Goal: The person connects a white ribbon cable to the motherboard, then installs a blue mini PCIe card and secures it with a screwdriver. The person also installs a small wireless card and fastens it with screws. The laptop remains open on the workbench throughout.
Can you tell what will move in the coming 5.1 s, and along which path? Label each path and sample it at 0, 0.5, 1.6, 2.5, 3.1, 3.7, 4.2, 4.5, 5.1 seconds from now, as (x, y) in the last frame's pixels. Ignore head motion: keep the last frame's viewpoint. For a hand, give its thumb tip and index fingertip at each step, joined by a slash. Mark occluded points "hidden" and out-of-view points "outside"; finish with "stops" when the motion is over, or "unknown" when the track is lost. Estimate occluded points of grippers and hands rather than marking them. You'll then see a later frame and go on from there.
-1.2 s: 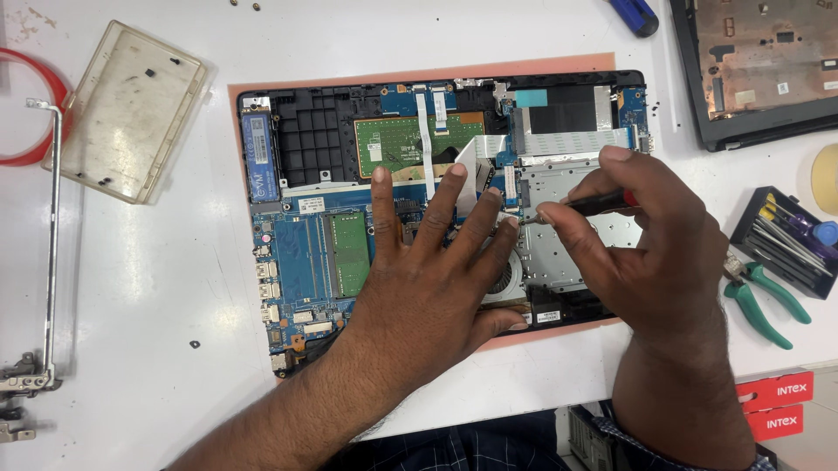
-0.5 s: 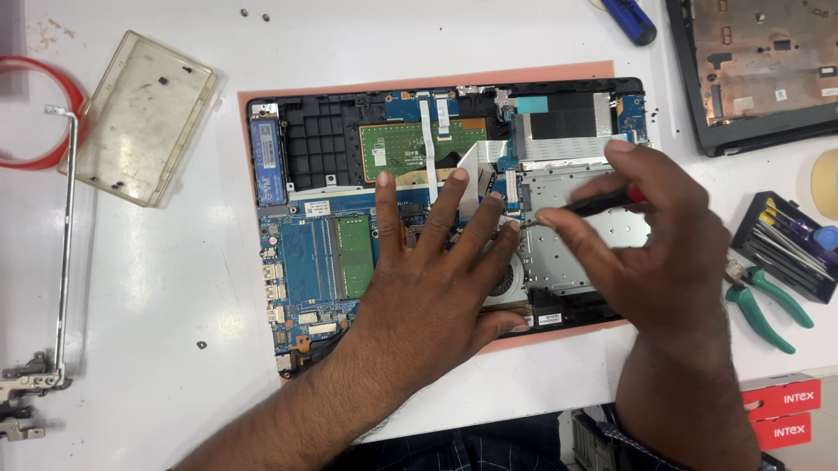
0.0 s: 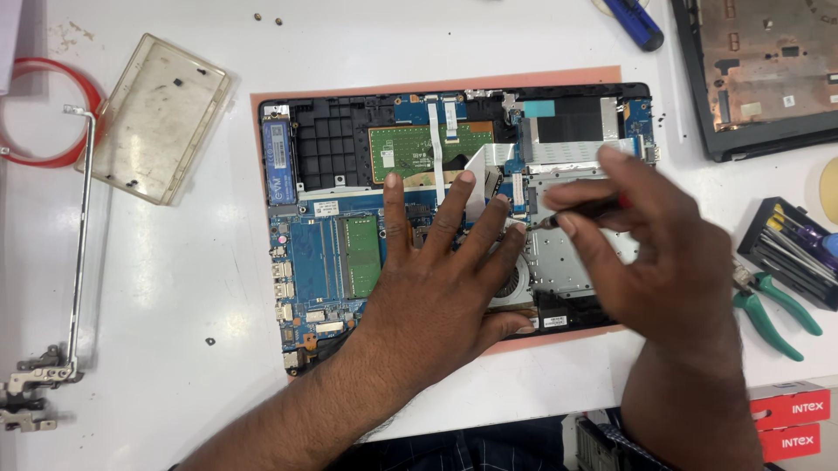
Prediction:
red-capped black screwdriver: (587, 211) (592, 208) (653, 212) (579, 260) (587, 260) (573, 268) (569, 266) (551, 280) (552, 285)
left hand: (528, 330)/(513, 239) (529, 328)/(512, 237) (514, 318)/(489, 213) (427, 264)/(414, 226) (471, 336)/(459, 320) (459, 334)/(452, 320) (456, 337)/(436, 325) (455, 332)/(444, 311) (457, 338)/(441, 318)
right hand: (566, 220)/(605, 159) (549, 216)/(615, 149) (634, 204)/(688, 127) (566, 275)/(536, 250) (563, 273)/(543, 243) (547, 291)/(532, 257) (543, 289)/(524, 249) (529, 296)/(510, 265) (524, 300)/(505, 270)

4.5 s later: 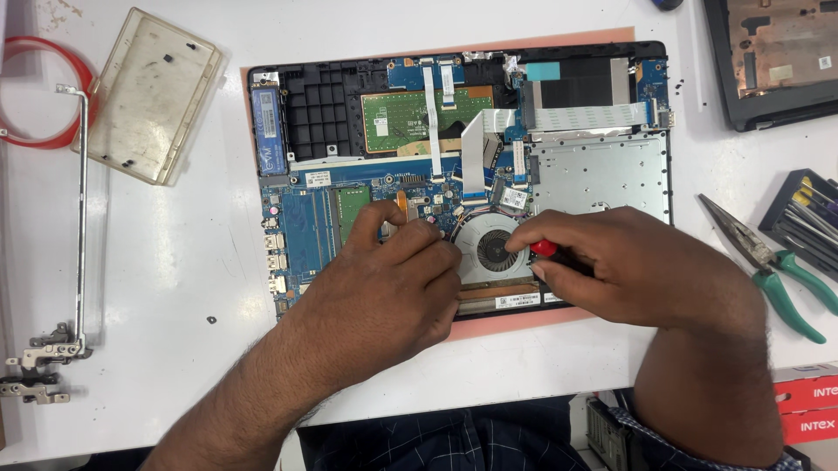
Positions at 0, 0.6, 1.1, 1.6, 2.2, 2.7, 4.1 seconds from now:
red-capped black screwdriver: (558, 256) (559, 261) (555, 273) (549, 277) (633, 231) (632, 212) (628, 216)
left hand: (457, 309)/(445, 288) (459, 315)/(443, 295) (460, 312)/(444, 294) (460, 307)/(444, 294) (100, 126)/(90, 124) (140, 142)/(147, 162) (146, 143)/(158, 145)
right hand: (534, 273)/(516, 241) (529, 276)/(510, 247) (539, 309)/(514, 253) (534, 305)/(514, 251) (588, 216)/(590, 165) (594, 198)/(593, 154) (596, 202)/(597, 157)

